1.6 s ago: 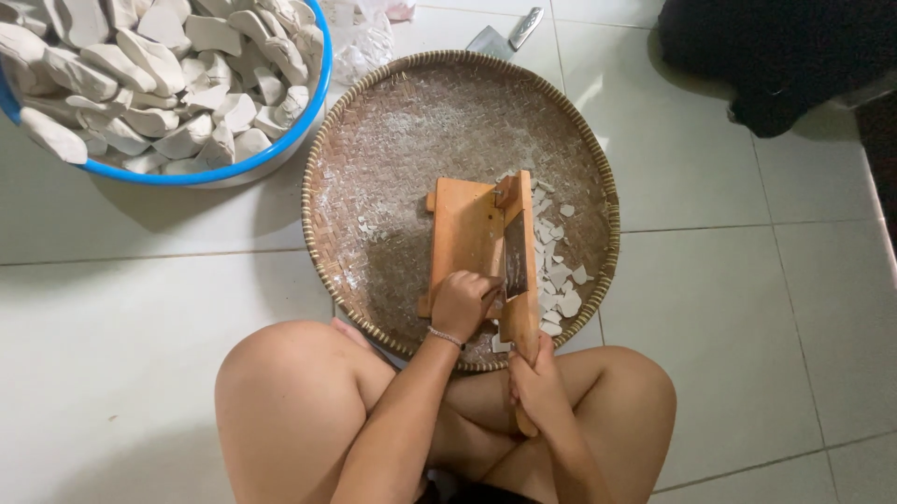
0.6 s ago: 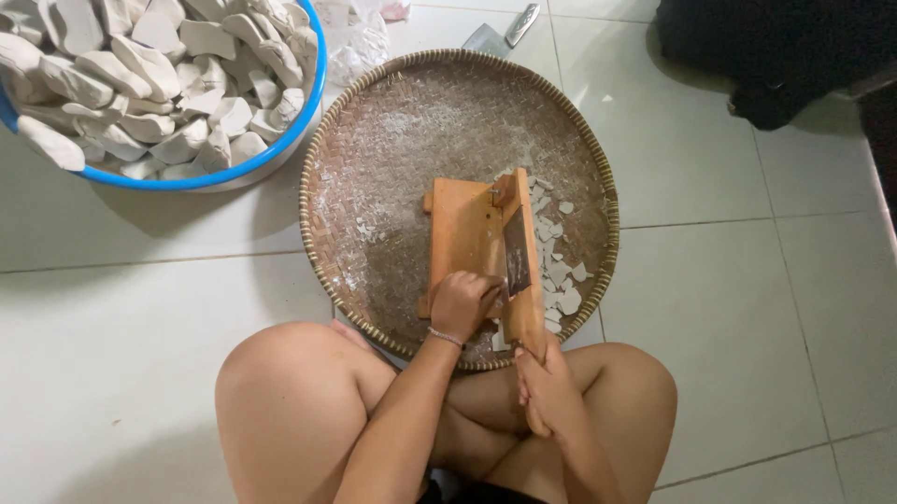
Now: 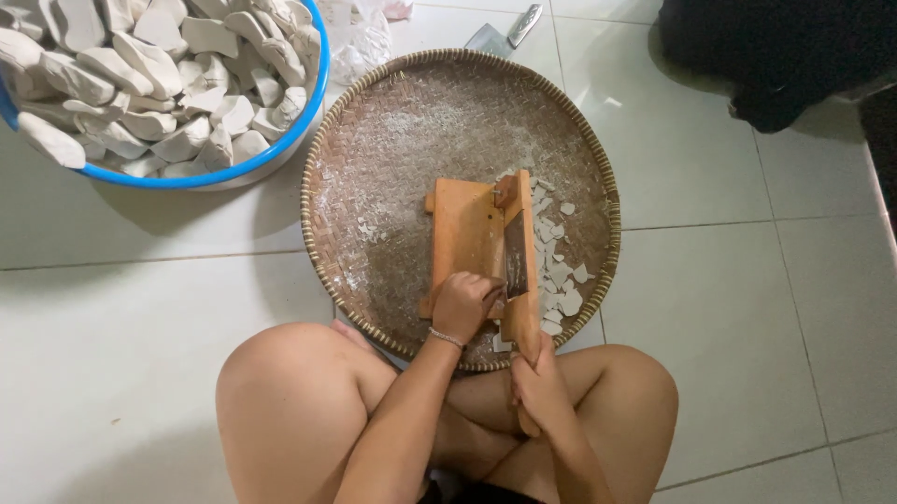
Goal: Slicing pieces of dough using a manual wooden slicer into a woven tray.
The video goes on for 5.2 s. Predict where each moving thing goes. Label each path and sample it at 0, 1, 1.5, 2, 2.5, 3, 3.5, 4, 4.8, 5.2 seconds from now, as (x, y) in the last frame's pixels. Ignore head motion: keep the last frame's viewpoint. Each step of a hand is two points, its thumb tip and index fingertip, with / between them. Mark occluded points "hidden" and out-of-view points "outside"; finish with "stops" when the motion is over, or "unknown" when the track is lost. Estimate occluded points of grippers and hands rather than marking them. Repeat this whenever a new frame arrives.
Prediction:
left hand: (504, 288)/(501, 286) (499, 287)/(496, 281) (503, 285)/(498, 279) (501, 285)/(497, 282) (499, 287)/(497, 282) (498, 288)/(499, 273) (498, 293)/(500, 272) (527, 270)/(534, 246) (494, 310)/(490, 314) (497, 320)/(491, 323)

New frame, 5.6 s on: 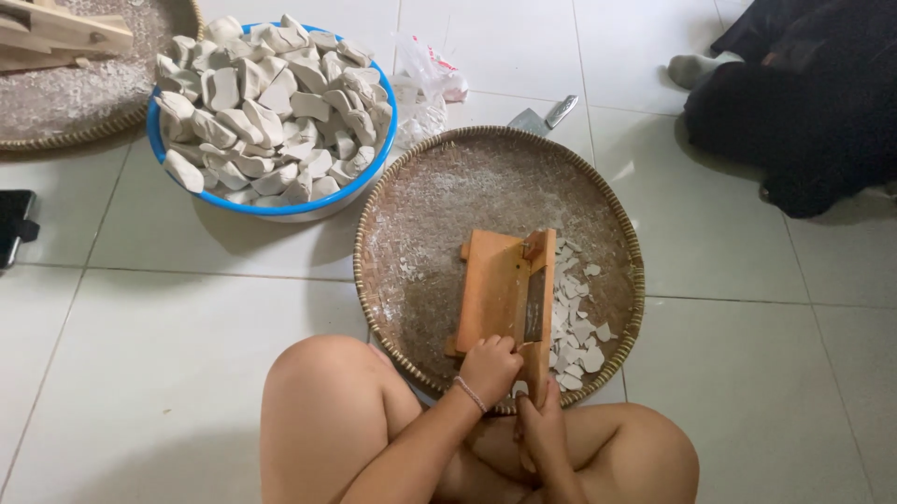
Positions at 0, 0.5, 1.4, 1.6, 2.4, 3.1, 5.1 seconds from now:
wooden lever slicer: (507, 301) (514, 296) (511, 326) (508, 323) (513, 310) (514, 302) (510, 294)
oblong off-white dough chunk: hidden hidden hidden (310, 106) (483, 275) (516, 325) (558, 325)
left hand: (517, 361)/(509, 368) (507, 342)/(493, 322) (313, 102)/(312, 100) (297, 95)/(300, 95) (506, 283)/(490, 274) (513, 337)/(515, 318) (581, 346)/(589, 345)
right hand: (524, 398)/(531, 381) (525, 396)/(534, 379) (518, 362)/(522, 366) (521, 380)/(525, 381) (521, 391)/(530, 381) (524, 399)/(532, 391) (520, 399)/(532, 381)

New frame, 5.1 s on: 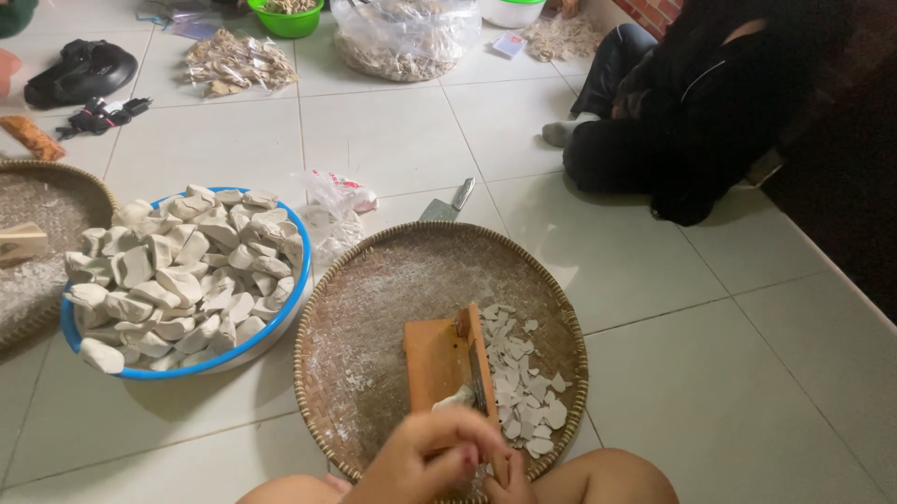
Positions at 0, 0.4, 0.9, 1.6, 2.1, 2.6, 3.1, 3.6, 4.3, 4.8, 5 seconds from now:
oblong off-white dough chunk: (454, 400) (462, 405) (466, 403) (465, 411) stops
left hand: (475, 414)/(491, 410) (445, 389)/(444, 392) (461, 416)/(464, 389) (469, 421)/(469, 399) (465, 424)/(467, 407) (461, 423)/(467, 408) (465, 427)/(468, 402) (467, 426)/(464, 409) (466, 432)/(469, 402) (464, 426)/(471, 402) (470, 425)/(471, 402)
right hand: (487, 477)/(497, 453) (491, 471)/(499, 455) (495, 476)/(500, 458) (499, 464)/(500, 460) (502, 469)/(503, 459) (498, 471)/(505, 462) (498, 475)/(503, 461) (499, 465)/(506, 467) (499, 474)/(502, 460) (499, 465)/(503, 464) (500, 464)/(504, 461)

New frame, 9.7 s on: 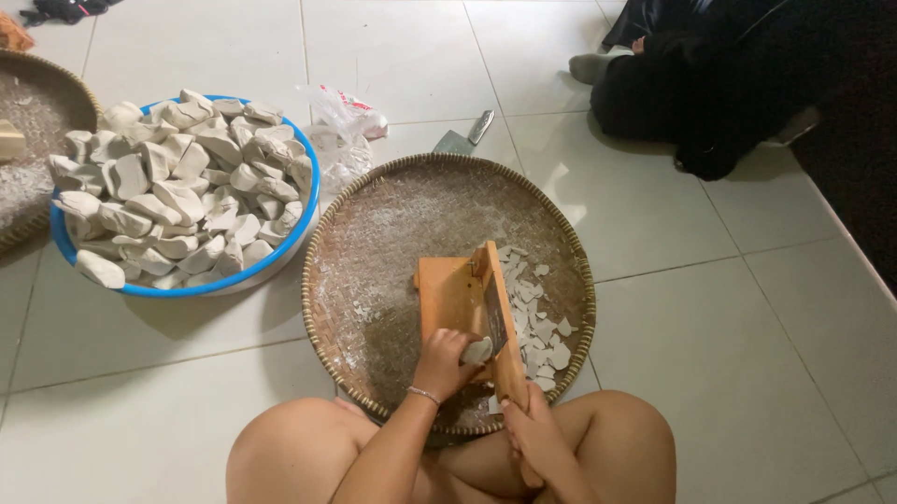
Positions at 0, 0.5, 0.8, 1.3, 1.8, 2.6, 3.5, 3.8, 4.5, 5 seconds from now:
right hand: (505, 400)/(508, 395) (506, 407)/(510, 394) (501, 416)/(505, 396) (507, 402)/(509, 393) (506, 408)/(510, 394) (505, 406)/(509, 394) (503, 417)/(507, 393) (501, 418)/(506, 393) (506, 407)/(511, 390) (504, 422)/(506, 397)

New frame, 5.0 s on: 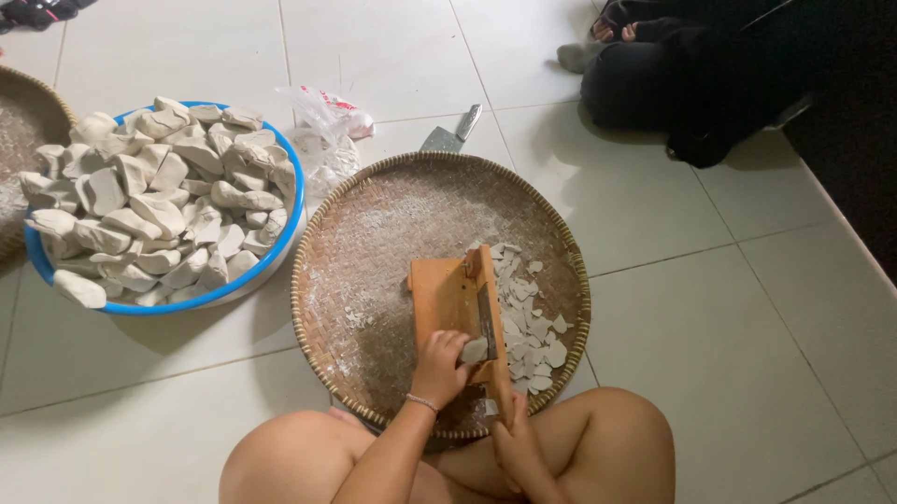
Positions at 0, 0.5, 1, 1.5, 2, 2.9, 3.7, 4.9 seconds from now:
right hand: (499, 425)/(501, 400) (496, 424)/(499, 400) (504, 407)/(502, 393) (502, 412)/(502, 397) (501, 425)/(501, 398) (502, 410)/(505, 403) (501, 430)/(500, 398) (500, 421)/(501, 394)

